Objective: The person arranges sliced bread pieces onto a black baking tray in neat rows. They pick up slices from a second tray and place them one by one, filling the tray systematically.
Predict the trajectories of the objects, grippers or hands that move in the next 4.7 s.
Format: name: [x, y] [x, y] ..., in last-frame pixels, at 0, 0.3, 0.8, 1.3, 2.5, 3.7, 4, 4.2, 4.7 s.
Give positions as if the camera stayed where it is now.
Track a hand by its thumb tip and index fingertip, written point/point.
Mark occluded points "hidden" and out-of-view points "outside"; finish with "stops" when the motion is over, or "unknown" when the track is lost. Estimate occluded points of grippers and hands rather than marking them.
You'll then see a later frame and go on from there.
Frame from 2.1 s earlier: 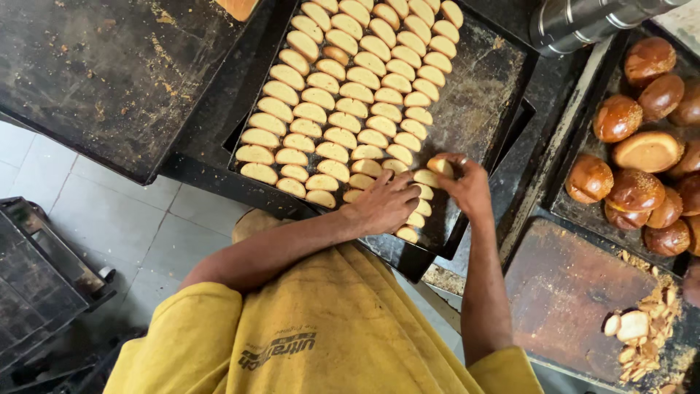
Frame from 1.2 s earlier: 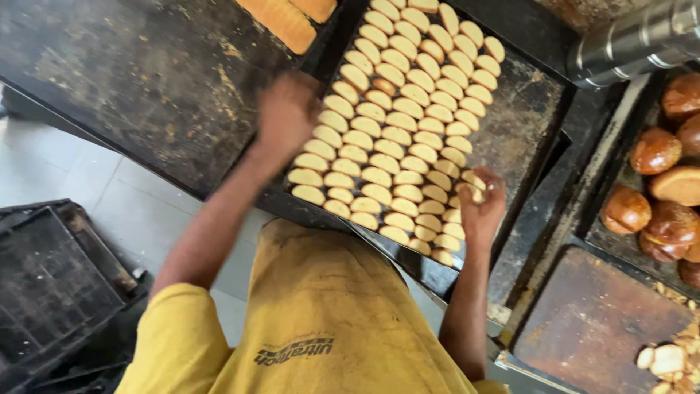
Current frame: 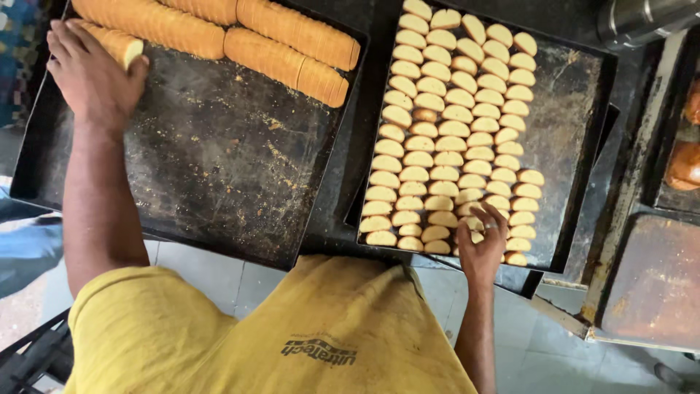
stack of bread slices: [112, 45] [126, 71] [451, 222] [593, 165] [578, 123] [585, 74] [578, 68] [571, 60] [561, 66]
left hand: [138, 62]/[64, 26] [153, 92]/[74, 55] [471, 240]/[441, 194] [561, 164]/[565, 140] [550, 174]/[554, 164] [477, 225]/[472, 216] stops
right hand: [463, 223]/[472, 211] [463, 217]/[473, 206] [445, 232]/[463, 204] [574, 173]/[596, 160] [576, 131]/[580, 112] [578, 85]/[580, 67] [573, 77]/[574, 56] [570, 72]/[583, 52] [585, 93]/[583, 89]

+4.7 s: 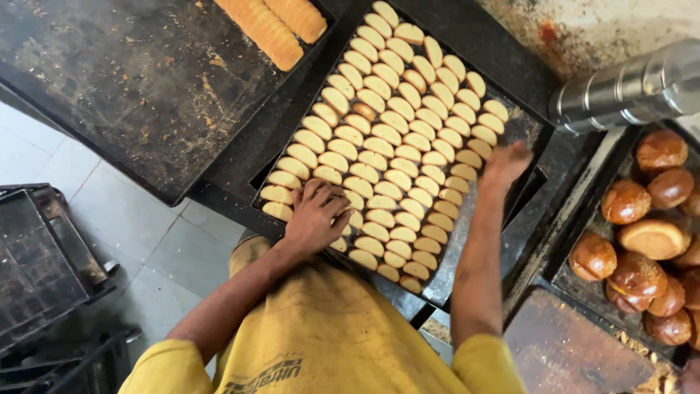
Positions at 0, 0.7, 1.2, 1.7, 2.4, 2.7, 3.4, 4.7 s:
stack of bread slices: [281, 48] [257, 64] [268, 78] [382, 274] [466, 301] [468, 285] [466, 294] [472, 278]
left hand: [352, 211]/[348, 201] [269, 89]/[271, 70] [273, 104]/[250, 37] [386, 291]/[375, 242] [430, 298]/[446, 280] [434, 307]/[443, 300] [437, 299]/[440, 286] [448, 313]/[455, 295]
right hand: [515, 143]/[517, 141] [391, 236]/[420, 223] [315, 228]/[338, 210] [365, 275]/[391, 257] [460, 308]/[473, 288] [465, 292]/[473, 275] [459, 300]/[466, 284] [473, 290]/[472, 267]

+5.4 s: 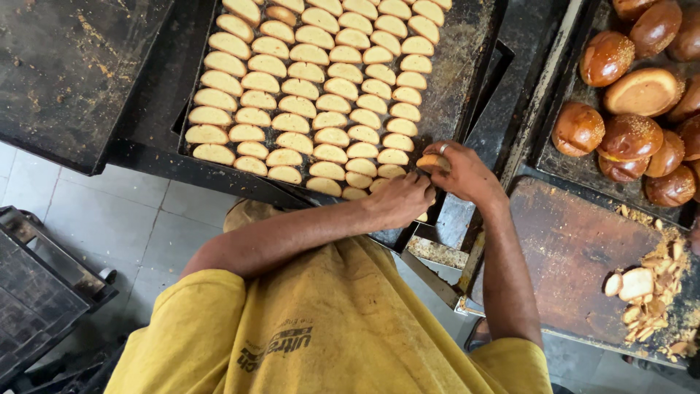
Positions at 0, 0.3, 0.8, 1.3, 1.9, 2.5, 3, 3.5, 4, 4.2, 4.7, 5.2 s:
stack of bread slices: [432, 163] [434, 161] [433, 155] [431, 169] [422, 155] [432, 159] [430, 143] [426, 117] [404, 113] [404, 113] [404, 113] hidden
stack of bread slices: hidden hidden hidden hidden hidden hidden hidden hidden outside outside [169, 61] [435, 99]
left hand: [409, 205]/[419, 192] [407, 208]/[421, 191] [405, 195]/[416, 186] [415, 180]/[417, 150] [410, 167]/[409, 140] [415, 163]/[415, 140] [409, 167]/[411, 151] [335, 130]/[333, 117] outside outside [246, 125]/[245, 67] [358, 146]/[347, 112]
right hand: [433, 172]/[428, 150] [433, 170]/[429, 147] [437, 169]/[432, 142] [430, 181]/[428, 158] [424, 168]/[416, 147] [431, 170]/[427, 145] [429, 148]/[428, 129] [429, 130]/[430, 111] [380, 136]/[383, 122] [346, 158]/[359, 141] [249, 139]/[258, 97] [431, 120]/[449, 99]

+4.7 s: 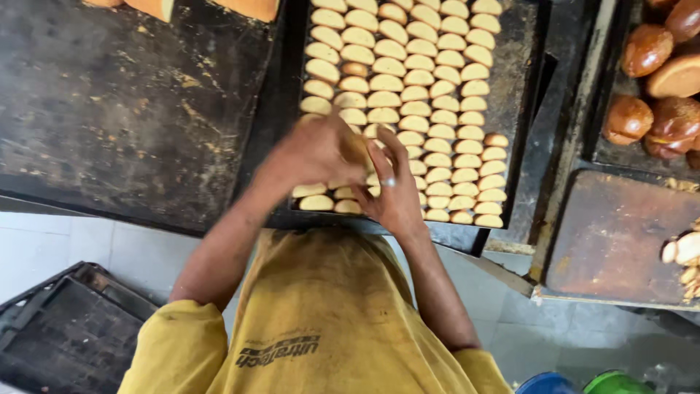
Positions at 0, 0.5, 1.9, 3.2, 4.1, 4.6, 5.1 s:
stack of bread slices: [354, 151] [515, 122] [527, 81] hidden hidden hidden hidden
stack of bread slices: [151, 7] hidden hidden [162, 14] [401, 151] [538, 43] [532, 27]
left hand: [359, 173]/[346, 120] [450, 173]/[432, 142] [422, 192]/[411, 166] [215, 47]/[159, 21] [375, 180]/[353, 130] [353, 186]/[334, 163] [361, 186]/[345, 167]
right hand: [360, 184]/[374, 149] [502, 134]/[518, 112] [521, 93]/[520, 72] [441, 166]/[454, 149] [392, 164]/[397, 139] [524, 57]/[528, 39] [522, 38]/[525, 16]

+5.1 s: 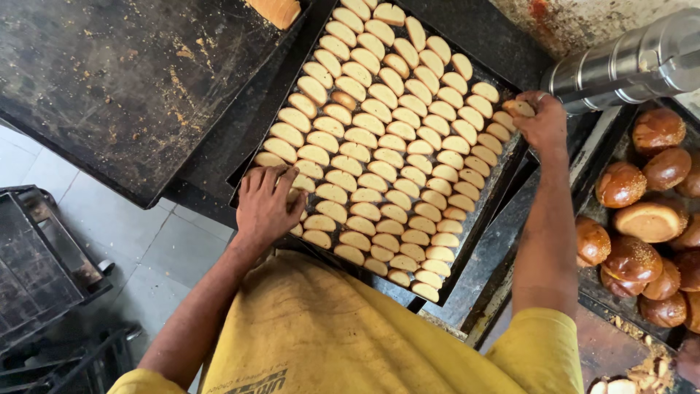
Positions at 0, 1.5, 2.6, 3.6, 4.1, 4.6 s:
stack of bread slices: [518, 108] [454, 260] [485, 186] hidden hidden hidden
left hand: [304, 193]/[293, 168] [413, 266]/[421, 263] [425, 268]/[437, 256] outside outside outside
right hand: [513, 118]/[521, 100] [448, 259]/[463, 258] [493, 185]/[497, 176] [454, 222]/[466, 216] [325, 173]/[338, 159] [293, 181]/[305, 159]

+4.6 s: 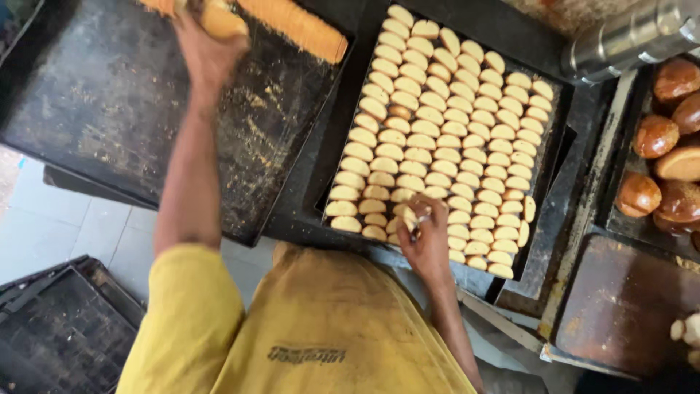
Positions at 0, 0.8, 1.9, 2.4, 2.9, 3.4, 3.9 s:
stack of bread slices: [223, 23] [557, 207] [607, 131] [609, 116] [580, 107] stops
left hand: [244, 35]/outside [529, 207]/[501, 182] [541, 204]/[564, 178] [542, 198]/[554, 173] [555, 174]/[566, 145] [550, 219]/[557, 201] [376, 186]/[371, 174]
right hand: [399, 221]/[406, 200] [530, 197]/[558, 187] [570, 126]/[592, 123] [580, 113]/[588, 109] [596, 118]/[597, 120] [540, 222]/[550, 206] [514, 240]/[520, 240]

